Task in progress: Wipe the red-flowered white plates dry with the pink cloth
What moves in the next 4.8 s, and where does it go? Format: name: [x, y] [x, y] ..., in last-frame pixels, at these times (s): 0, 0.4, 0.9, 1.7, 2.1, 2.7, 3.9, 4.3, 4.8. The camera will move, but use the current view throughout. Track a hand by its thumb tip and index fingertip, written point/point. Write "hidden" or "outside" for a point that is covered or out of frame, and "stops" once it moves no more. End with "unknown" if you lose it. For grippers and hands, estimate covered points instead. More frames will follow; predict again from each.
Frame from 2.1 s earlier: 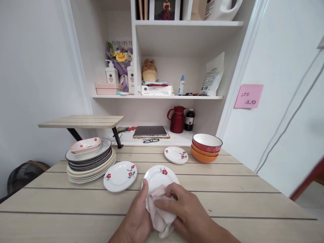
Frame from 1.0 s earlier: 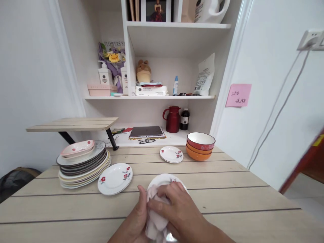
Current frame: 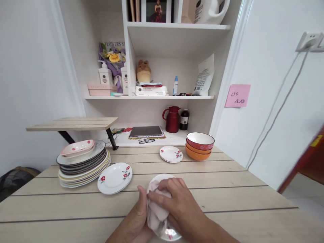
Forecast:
white plate with red flowers: [167, 205] [156, 192] [165, 203] [163, 199] [148, 187] [152, 190] [153, 189] [162, 198] [159, 195]
pink cloth: [158, 208] [166, 191] [162, 191] [165, 186] [157, 209] [164, 192] [158, 208] [162, 193] [156, 214]
left hand: [143, 183]/[169, 183] [138, 180]/[158, 173] [145, 183]/[165, 179] [146, 182]/[163, 177] [137, 178]/[151, 173] [138, 178]/[154, 172] [136, 180]/[158, 177] [143, 182]/[163, 178] [141, 181]/[164, 182]
right hand: [164, 203]/[148, 194] [176, 197]/[159, 186] [170, 191]/[156, 180] [172, 186]/[160, 175] [164, 205]/[150, 193] [173, 192]/[160, 179] [166, 212]/[151, 195] [171, 192]/[155, 181] [163, 211]/[148, 198]

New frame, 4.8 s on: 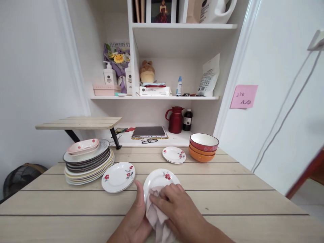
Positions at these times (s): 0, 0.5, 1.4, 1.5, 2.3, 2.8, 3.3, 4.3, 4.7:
white plate with red flowers: [162, 195] [168, 203] [164, 199] [165, 199] [163, 198] [164, 199] [165, 200] [166, 202] [163, 197]
pink cloth: [159, 214] [170, 184] [175, 192] [174, 186] [169, 210] [175, 182] [167, 188] [169, 187] [175, 215]
left hand: [144, 181]/[167, 182] [148, 184]/[168, 180] [151, 183]/[166, 179] [151, 183]/[166, 180] [148, 182]/[167, 182] [150, 183]/[164, 180] [151, 182]/[164, 180] [150, 182]/[167, 181] [148, 182]/[166, 181]
right hand: [166, 212]/[151, 197] [180, 186]/[166, 170] [184, 192]/[168, 182] [183, 190]/[168, 176] [176, 214]/[168, 218] [180, 190]/[168, 176] [184, 190]/[167, 176] [177, 192]/[163, 184] [178, 217]/[170, 211]

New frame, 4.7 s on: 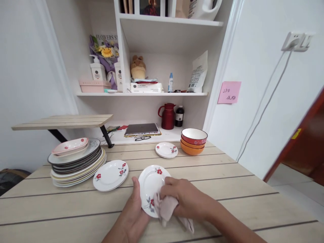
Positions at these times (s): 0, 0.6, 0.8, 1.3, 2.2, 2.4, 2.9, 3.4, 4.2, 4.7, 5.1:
white plate with red flowers: [155, 191] [156, 192] [156, 190] [159, 193] [158, 193] [156, 191] [159, 192] [153, 190] [147, 187] [156, 196] [165, 175]
pink cloth: [168, 207] [165, 185] [161, 210] [164, 181] [151, 190] [157, 208] [163, 179] [157, 206] [159, 185] [161, 205] [163, 185]
left hand: [141, 178]/[159, 175] [139, 177]/[158, 175] [140, 178]/[158, 177] [144, 177]/[159, 173] [141, 176]/[160, 174] [142, 177]/[162, 176] [146, 178]/[158, 173] [140, 177]/[158, 174] [147, 179]/[147, 172] [153, 181]/[152, 177] [150, 188]/[144, 167]
right hand: [170, 207]/[162, 203] [171, 186]/[164, 180] [168, 212]/[157, 204] [171, 182]/[157, 168] [160, 194]/[143, 186] [167, 208]/[152, 218] [167, 179]/[158, 169] [161, 209]/[151, 204] [170, 171]/[163, 161] [160, 187]/[151, 188] [170, 168]/[159, 172]

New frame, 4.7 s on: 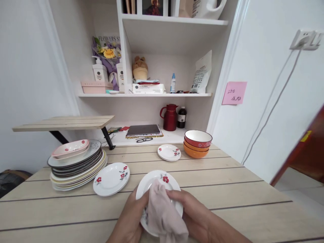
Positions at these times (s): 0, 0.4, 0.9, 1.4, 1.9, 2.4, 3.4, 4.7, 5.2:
white plate with red flowers: [159, 202] [168, 180] [155, 196] [161, 186] [162, 183] [160, 198] [165, 194] [152, 180] [164, 194]
pink cloth: [165, 213] [166, 190] [162, 193] [168, 194] [155, 188] [145, 187] [156, 204] [137, 191] [149, 202]
left hand: [155, 186]/[154, 181] [153, 195]/[147, 171] [170, 206]/[170, 179] [176, 212]/[176, 185] [159, 198]/[163, 175] [147, 187]/[143, 169] [156, 201]/[162, 190] [139, 191]/[136, 175] [154, 197]/[152, 183]
right hand: [163, 193]/[153, 194] [174, 172]/[162, 176] [168, 178]/[152, 183] [175, 172]/[156, 179] [176, 171]/[157, 175] [166, 183]/[156, 181] [166, 195]/[170, 203] [168, 186]/[171, 162] [171, 186]/[172, 195]

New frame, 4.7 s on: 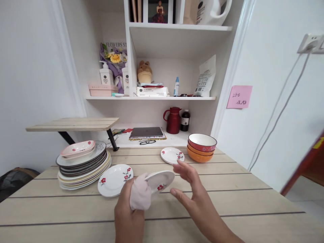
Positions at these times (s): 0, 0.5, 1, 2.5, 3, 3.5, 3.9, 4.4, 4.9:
white plate with red flowers: [156, 183] [168, 198] [167, 191] [167, 188] [169, 194] [170, 186] [172, 193] [173, 182] [175, 183]
pink cloth: [141, 193] [153, 205] [151, 191] [151, 190] [163, 210] [151, 193] [163, 214] [148, 196] [141, 188]
left hand: [143, 193]/[140, 177] [158, 200]/[156, 186] [161, 187]/[151, 174] [160, 186]/[152, 175] [159, 210]/[164, 193] [163, 187]/[153, 176] [161, 207]/[161, 191] [160, 191]/[157, 186] [135, 198]/[131, 168]
right hand: [172, 189]/[175, 165] [175, 190]/[176, 198] [178, 179]/[168, 173] [177, 180]/[169, 175] [176, 191]/[173, 194] [180, 178]/[174, 168] [177, 191]/[174, 185] [180, 179]/[174, 174] [179, 181]/[177, 174]

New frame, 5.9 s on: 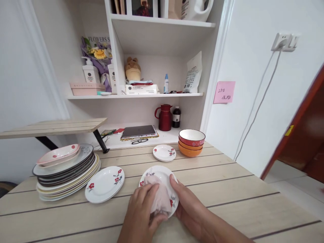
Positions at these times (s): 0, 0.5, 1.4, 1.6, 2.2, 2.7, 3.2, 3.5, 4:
white plate with red flowers: [159, 192] [155, 204] [157, 190] [156, 190] [155, 195] [158, 190] [155, 196] [159, 189] [158, 191]
pink cloth: [158, 196] [154, 190] [155, 196] [163, 198] [158, 194] [157, 197] [146, 187] [154, 190] [157, 196]
left hand: [156, 211]/[158, 186] [148, 200]/[157, 184] [152, 204]/[155, 192] [156, 205]/[162, 191] [149, 204]/[155, 187] [150, 206]/[154, 190] [140, 198]/[145, 179] [147, 202]/[150, 178] [147, 206]/[153, 183]
right hand: [170, 173]/[159, 179] [166, 178]/[155, 184] [170, 174]/[158, 178] stops

